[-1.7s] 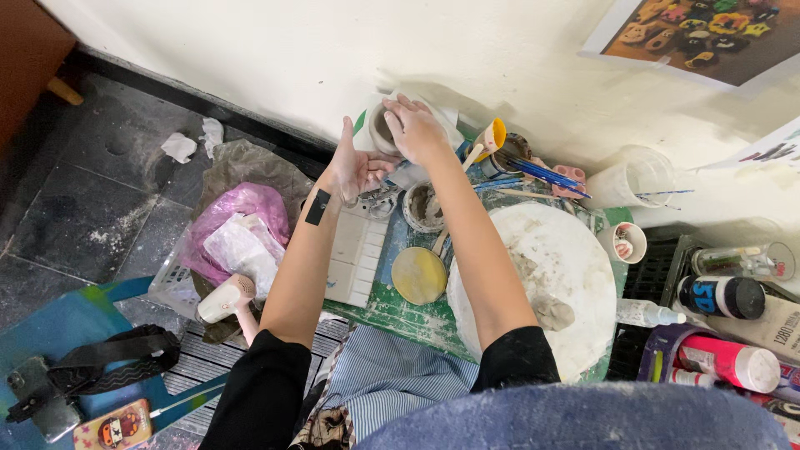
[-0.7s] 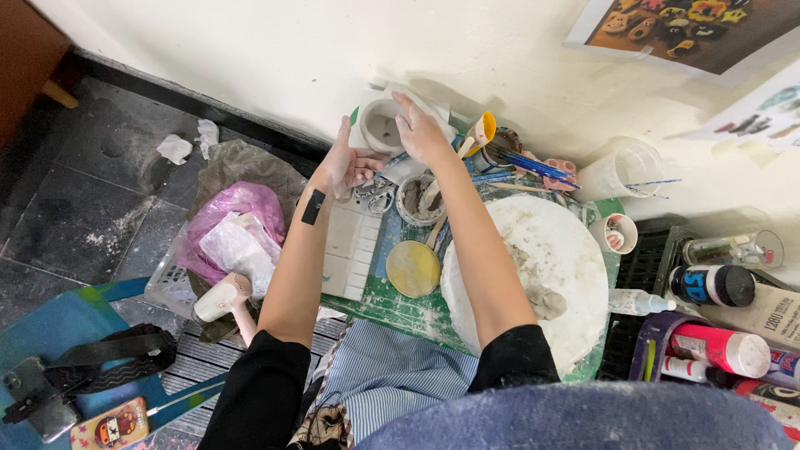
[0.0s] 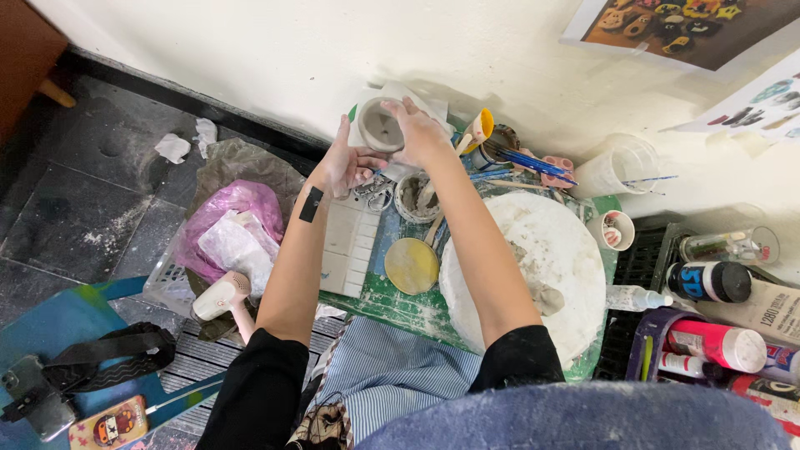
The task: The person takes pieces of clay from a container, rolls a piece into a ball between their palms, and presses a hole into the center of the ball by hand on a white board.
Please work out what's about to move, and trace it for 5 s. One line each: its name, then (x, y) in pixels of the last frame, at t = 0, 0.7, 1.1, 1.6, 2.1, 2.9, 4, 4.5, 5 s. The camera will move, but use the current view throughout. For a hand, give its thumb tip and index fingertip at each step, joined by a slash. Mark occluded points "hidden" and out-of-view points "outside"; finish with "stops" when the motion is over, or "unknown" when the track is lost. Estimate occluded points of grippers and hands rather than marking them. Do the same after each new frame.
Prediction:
gray clay lump: (545, 299) (545, 299) (545, 299) (545, 299) (545, 299) (572, 338) (595, 320) (595, 337) (586, 343)
oval gray clay lump: hidden hidden hidden (498, 243) (498, 243) (506, 259) (534, 281) (544, 295) (581, 318)
left hand: (340, 116)/(387, 158) (351, 113)/(346, 104) (348, 115)/(338, 100) (444, 263)/(446, 236) (519, 300)/(521, 255) (541, 293)/(538, 260) (563, 291)/(558, 262) (563, 290)/(560, 269) (574, 352)/(581, 317)
right hand: (395, 160)/(385, 101) (410, 144)/(401, 86) (423, 133)/(408, 77) (507, 288)/(528, 246) (540, 310)/(579, 275) (608, 328)/(569, 330) (583, 318)/(606, 308) (610, 337)/(611, 321) (624, 347)/(593, 328)

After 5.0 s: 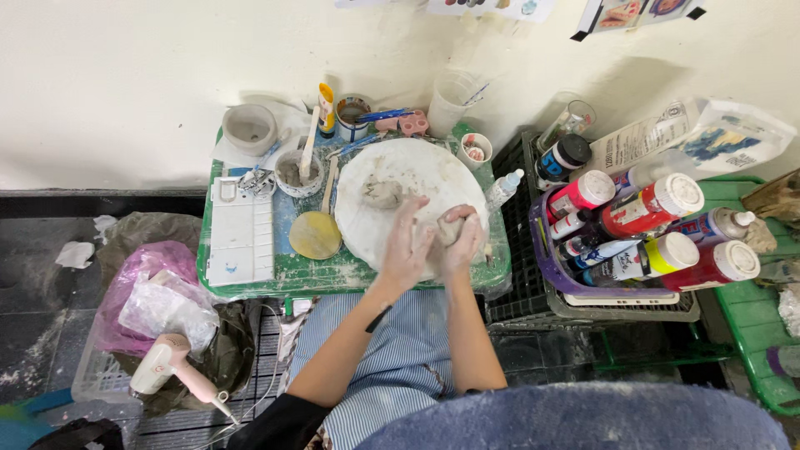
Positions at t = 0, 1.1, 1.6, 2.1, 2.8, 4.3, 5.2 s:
gray clay lump: (451, 229) (439, 227) (458, 248) (417, 220) (417, 227) (426, 248) (427, 235)
left hand: (427, 229)/(422, 202) (442, 246)/(420, 200) (443, 257)/(441, 229) (415, 233)/(410, 209) (414, 227)/(408, 210) (412, 241)/(398, 255) (424, 248)/(412, 248)
right hand: (472, 214)/(450, 215) (440, 222)/(440, 203) (489, 221)/(468, 245) (428, 227)/(425, 209) (439, 226)/(429, 210) (455, 241)/(436, 231) (436, 243)/(426, 238)

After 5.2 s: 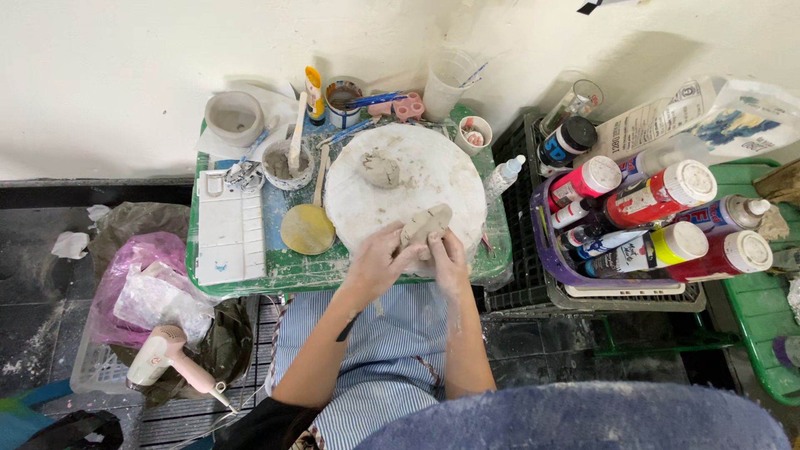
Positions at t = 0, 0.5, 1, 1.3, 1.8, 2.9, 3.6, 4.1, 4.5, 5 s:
gray clay lump: (425, 228) (420, 237) (411, 254) (405, 251) (427, 244) (422, 236) (422, 245) (420, 242) (426, 251) (426, 239)
left hand: (421, 244)/(408, 244) (410, 240)/(401, 251) (415, 249)/(414, 236) (406, 237)/(404, 239) (410, 256)/(406, 250) (393, 233)/(400, 235) (409, 242)/(408, 232) (409, 246)/(406, 227) (416, 257)/(416, 234) (413, 248)/(409, 232)
right hand: (434, 235)/(424, 229) (421, 251)/(413, 237) (419, 262)/(416, 263) (409, 257)/(406, 250) (456, 238)/(447, 225) (428, 247)/(425, 235) (430, 245)/(435, 223) (430, 242)/(434, 224) (426, 249)/(430, 237) (431, 239)/(434, 221)

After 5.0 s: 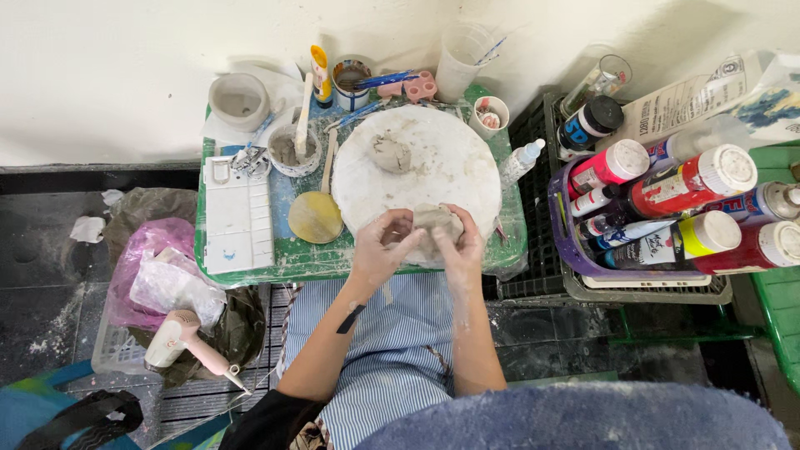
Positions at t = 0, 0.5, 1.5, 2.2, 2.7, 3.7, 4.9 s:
gray clay lump: (435, 226) (427, 233) (429, 228) (453, 226) (480, 242) (392, 234) (456, 245)
left hand: (421, 235)/(417, 218) (411, 228)/(410, 212) (418, 235)/(412, 210) (417, 255)/(433, 224) (386, 226)/(406, 226) (372, 210)/(396, 201) (434, 253)/(435, 228)
right hand: (440, 226)/(443, 207) (456, 220)/(441, 205) (454, 218)/(449, 203) (430, 237)/(450, 206) (475, 228)/(477, 236) (403, 245)/(413, 237) (475, 220)/(457, 235)

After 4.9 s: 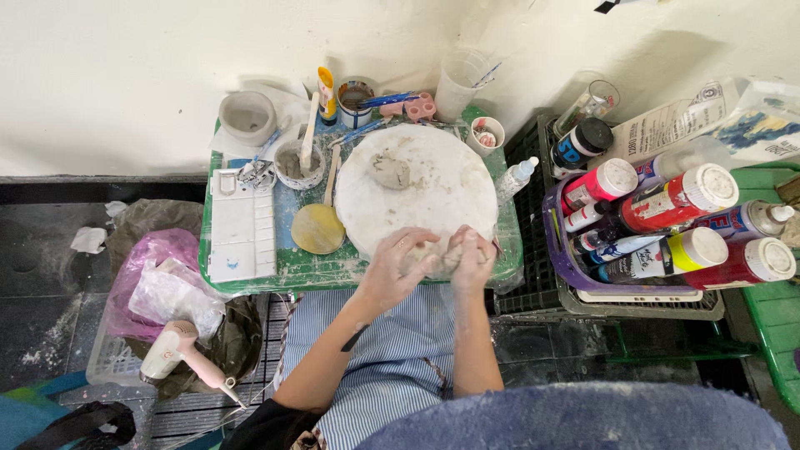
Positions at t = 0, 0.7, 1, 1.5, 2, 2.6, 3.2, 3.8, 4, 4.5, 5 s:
gray clay lump: (455, 255) (424, 251) (423, 259) (431, 225) (456, 258) (383, 250) (441, 257) (428, 265) (406, 250) (424, 253) (433, 252)
left hand: (433, 262)/(435, 237) (427, 260)/(414, 254) (429, 263)/(419, 268) (427, 260)/(418, 238) (406, 249)/(410, 260) (365, 213)/(378, 240) (411, 270)/(423, 221) (404, 232)/(423, 210) (378, 229)/(401, 201) (365, 253)/(389, 201) (358, 279)/(409, 206)
right hand: (473, 231)/(456, 245) (441, 245)/(423, 241) (447, 245)/(426, 247) (437, 244)/(439, 211) (467, 238)/(462, 250) (446, 251)/(443, 236) (437, 255)/(441, 228) (445, 256)/(423, 261) (417, 249)/(406, 236) (406, 258)/(422, 230) (453, 239)/(435, 228)

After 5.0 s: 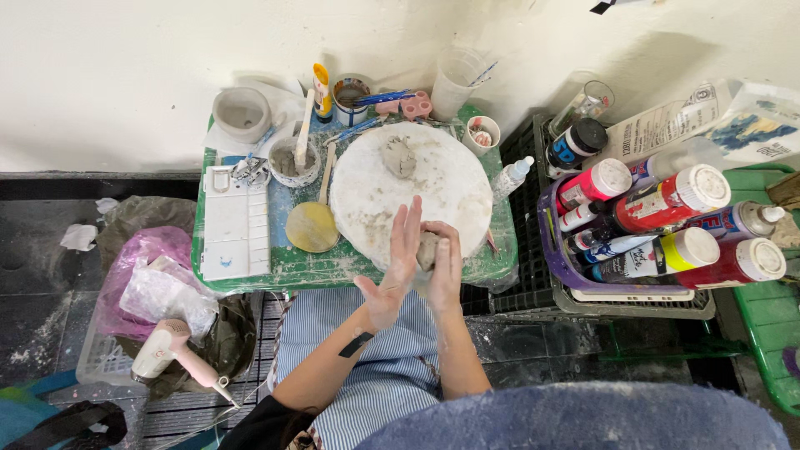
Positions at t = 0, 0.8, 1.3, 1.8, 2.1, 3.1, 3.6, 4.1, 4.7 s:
gray clay lump: (428, 251) (408, 245) (379, 262) (463, 261) (455, 257) (415, 236) (426, 250) (426, 257) (422, 246)
left hand: (352, 279)/(404, 206) (399, 230)/(417, 227) (353, 231)/(374, 271) (426, 272)/(437, 241) (419, 256)/(428, 231) (406, 254)/(412, 223) (430, 272)/(423, 231) (432, 275)/(422, 241) (422, 264)/(419, 228)
right hand: (448, 238)/(430, 227) (448, 264)/(429, 247) (447, 242)/(432, 243) (495, 238)/(464, 246) (487, 241)/(460, 242) (431, 240)/(419, 219) (444, 237)/(435, 239) (449, 234)/(437, 248) (429, 243)/(423, 238)

